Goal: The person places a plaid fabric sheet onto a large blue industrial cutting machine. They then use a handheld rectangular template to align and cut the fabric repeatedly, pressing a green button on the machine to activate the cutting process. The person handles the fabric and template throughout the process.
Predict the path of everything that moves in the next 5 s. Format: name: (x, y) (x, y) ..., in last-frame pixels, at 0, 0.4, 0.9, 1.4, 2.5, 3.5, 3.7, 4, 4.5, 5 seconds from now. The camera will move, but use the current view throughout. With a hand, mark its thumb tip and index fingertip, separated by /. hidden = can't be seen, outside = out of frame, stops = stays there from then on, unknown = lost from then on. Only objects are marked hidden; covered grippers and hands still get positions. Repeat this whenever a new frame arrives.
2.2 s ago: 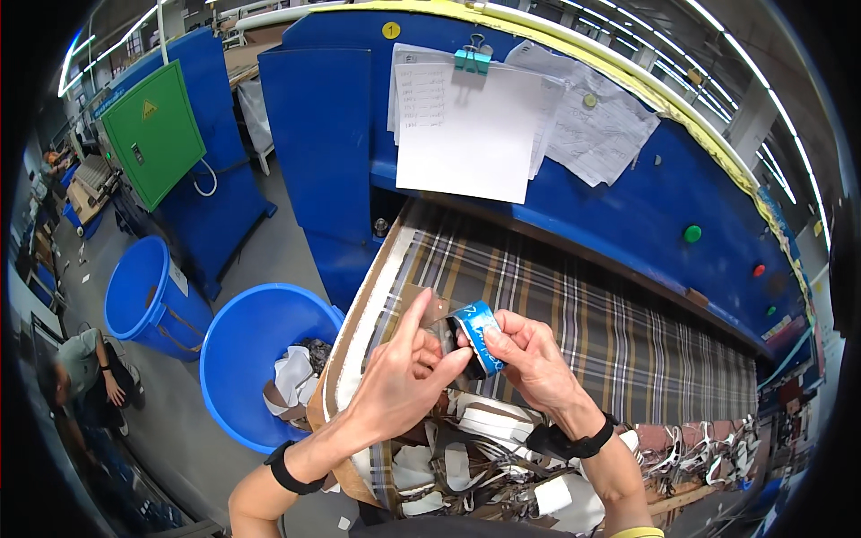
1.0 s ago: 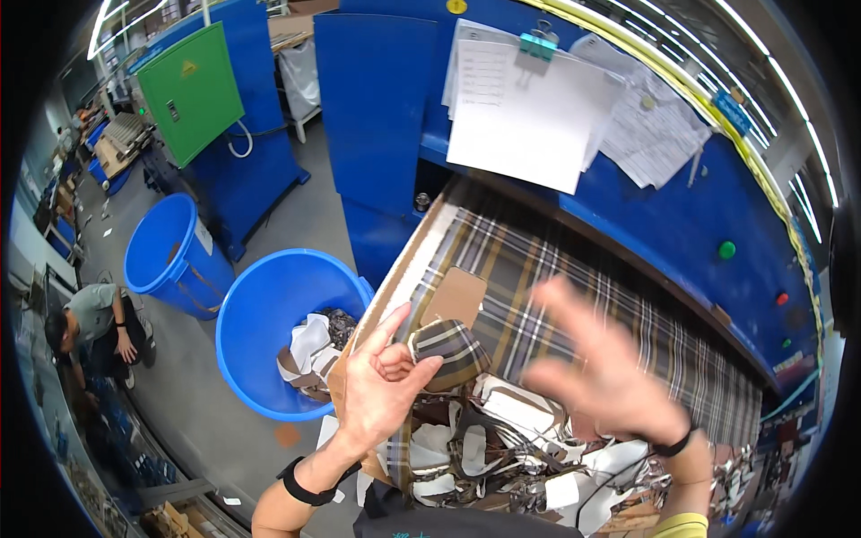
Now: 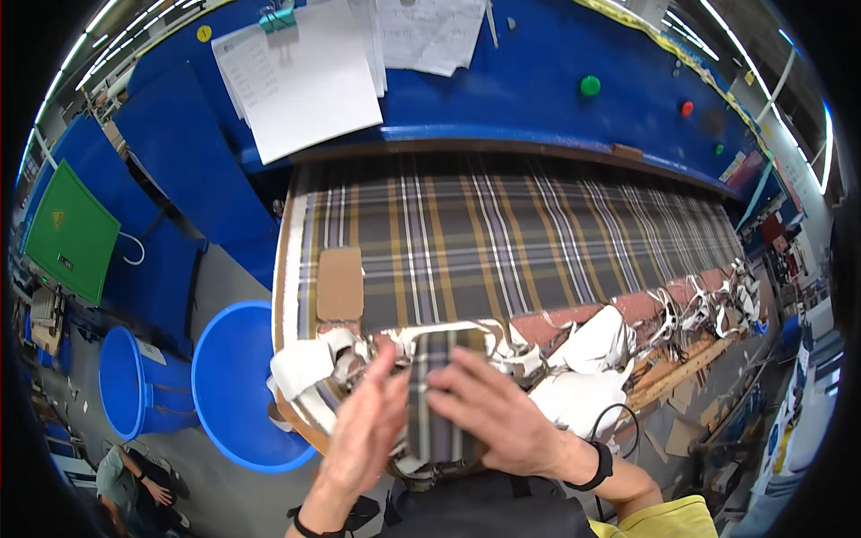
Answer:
stack of small plaid fabric pieces: (444, 397) (528, 422) (642, 441) outside hidden hidden hidden hidden hidden hidden
left hand: (381, 383)/(377, 347) (522, 422)/(493, 371) (612, 419)/(611, 381) (650, 401)/(665, 373) (569, 327)/(565, 299) (568, 370)/(568, 335) (585, 365)/(579, 334) (633, 281)/(627, 245) (630, 243)/(638, 221) (628, 232)/(636, 214)
right hand: (476, 418)/(441, 389) (561, 432)/(561, 394) (645, 450)/(642, 453) outside outside (824, 309)/(811, 296) (773, 242)/(756, 234) (686, 237)/(680, 246) (676, 230)/(675, 235) (677, 254)/(678, 264)

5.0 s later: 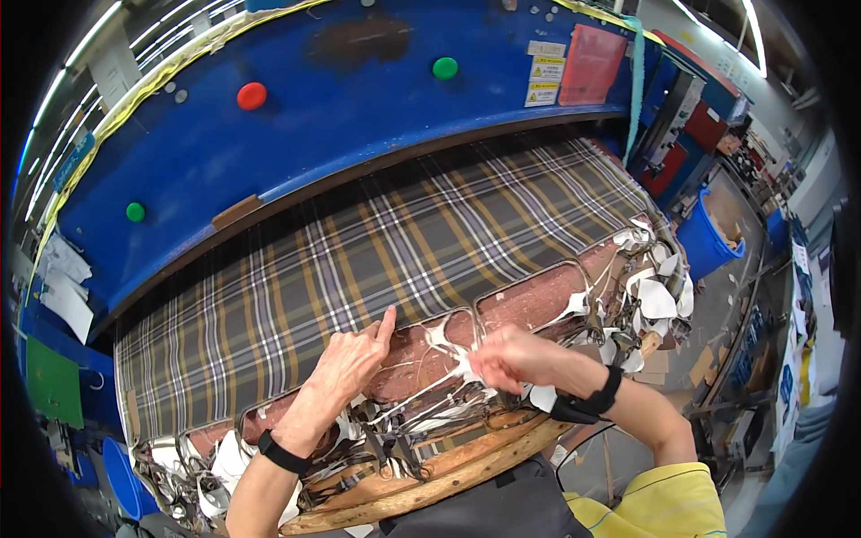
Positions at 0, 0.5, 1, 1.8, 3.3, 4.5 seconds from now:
large blue rectangular die with crossbars: outside outside outside outside (213, 360) (189, 362)
thin plaid scrap strip: (478, 336) (536, 340) hidden hidden hidden hidden
left hand: (366, 347)/(383, 306) (375, 366)/(390, 332) (344, 325)/(322, 285) (360, 312)/(335, 271) (148, 462)/(135, 445) (166, 444)/(134, 408)
right hand: (473, 358)/(479, 374) (553, 336)/(537, 330) (563, 108)/(556, 112) outside (256, 396)/(258, 382) (212, 413)/(210, 358)

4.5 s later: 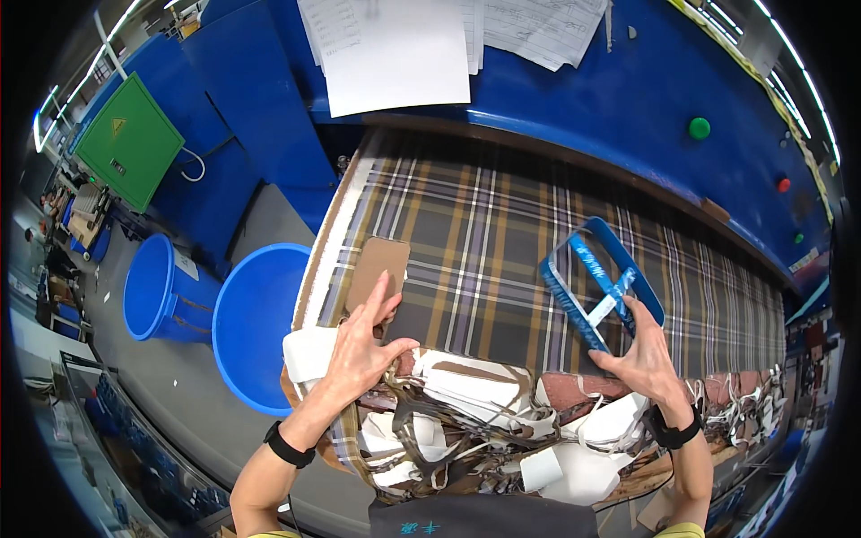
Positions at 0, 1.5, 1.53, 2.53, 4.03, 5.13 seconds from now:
large blue rectangular die with crossbars: (601, 286) (471, 295) (472, 295) (474, 298) (473, 314) (473, 308)
left hand: (418, 350)/(384, 269) (398, 343)/(404, 285) (397, 343)/(403, 286) (403, 300)/(374, 270) (394, 360)/(405, 315) (395, 352)/(406, 306)
right hand: (596, 357)/(626, 299) (545, 309)/(545, 298) (545, 309)/(544, 298) (513, 363)/(534, 353) (517, 381)/(535, 367) (512, 374)/(531, 364)

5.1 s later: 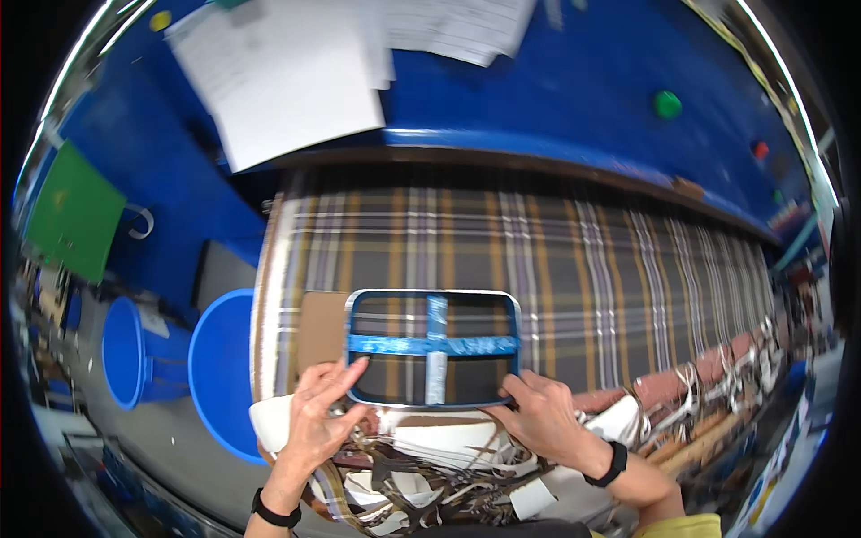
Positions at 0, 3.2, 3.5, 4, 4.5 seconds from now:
large blue rectangular die with crossbars: (435, 347) hidden hidden hidden (479, 422)
sliding cutting table with wooden edge: (558, 410) (558, 410) (558, 410) (662, 386) (602, 397)
left hand: (362, 405)/(362, 360) (564, 454)/(561, 432) (557, 443)/(563, 418) (576, 438)/(577, 418) (528, 502)/(522, 479)
right hand: (488, 409)/(507, 395) (687, 425)/(684, 415) (668, 415)/(667, 412) (672, 392)/(666, 386) (655, 451)/(654, 455)

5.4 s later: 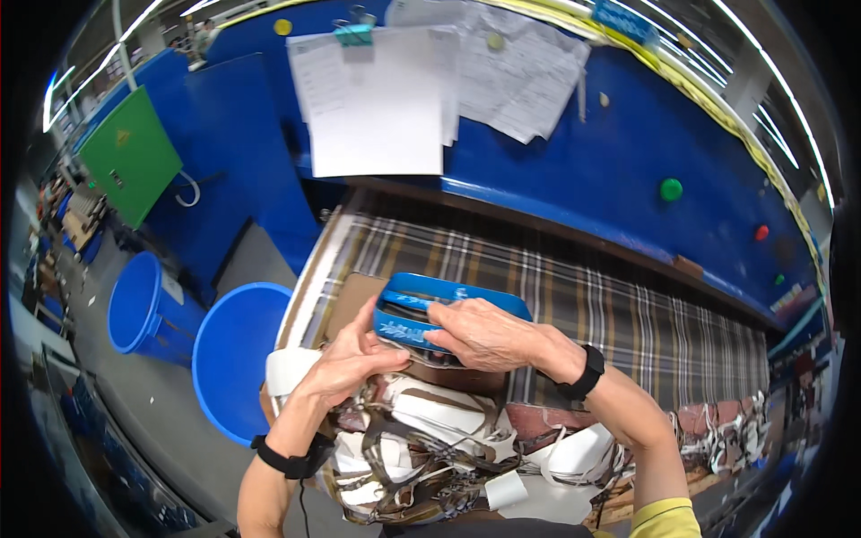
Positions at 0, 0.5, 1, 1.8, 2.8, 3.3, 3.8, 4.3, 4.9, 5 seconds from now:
large blue rectangular die with crossbars: (451, 316) (542, 279) (573, 353) (565, 356) (567, 358) (561, 357) stops
rectangular plaid fabric cutout: (437, 356) (431, 340) (380, 334) stops
left hand: (406, 353)/(387, 299) (385, 343)/(367, 294) (506, 398)/(515, 321) (489, 399)/(508, 344) (494, 400)/(509, 345) (494, 403)/(505, 345) (495, 406)/(509, 349) (493, 407)/(502, 351) stops
right hand: (435, 338)/(449, 331) (539, 333)/(560, 322) (552, 400)/(562, 398) (614, 376)/(620, 375) (604, 412)/(620, 383) (589, 415)/(604, 403) stops

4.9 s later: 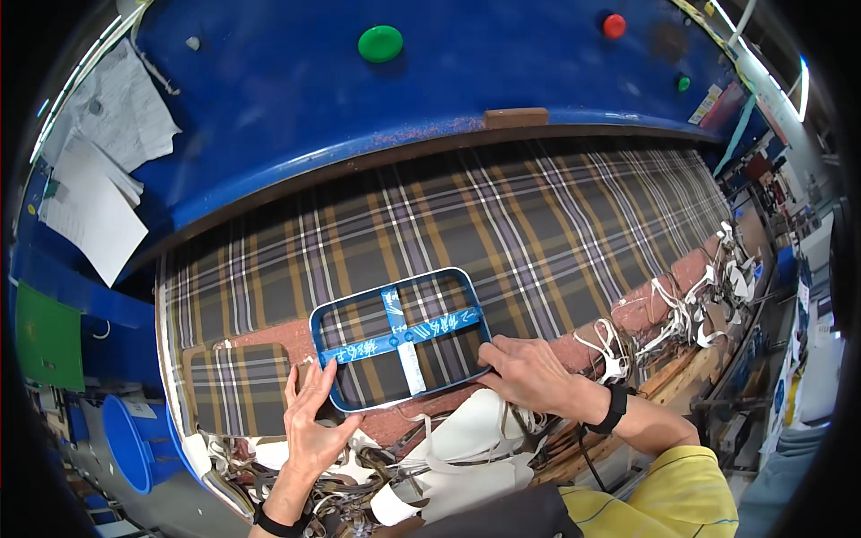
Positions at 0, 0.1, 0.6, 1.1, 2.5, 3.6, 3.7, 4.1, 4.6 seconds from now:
large blue rectangular die with crossbars: (401, 339) (400, 339) (395, 331) (417, 403) (417, 403) (417, 403) (417, 403) (399, 385) (362, 359)
large plaid fabric sheet: (457, 235) (457, 235) (497, 269) (524, 301) hidden (494, 240) stops
sliding cutting table with wooden edge: (457, 399) (457, 399) (484, 368) (524, 363) (533, 389) (548, 393) (497, 406) stops
left hand: (357, 411)/(331, 359) (356, 412)/(329, 359) (359, 401)/(327, 345) (474, 487)/(459, 472) (451, 491)/(438, 486) (411, 499)/(398, 485) (354, 466)/(332, 444) (348, 422)/(324, 383) (374, 419)/(326, 371)
right hand: (480, 378)/(491, 362) (479, 377)/(490, 362) (468, 362)/(482, 347) (746, 170)/(736, 171) (599, 422)/(604, 423) (599, 434)/(605, 430) (538, 444)/(550, 430) (404, 422)/(412, 412) (419, 375)/(429, 359)

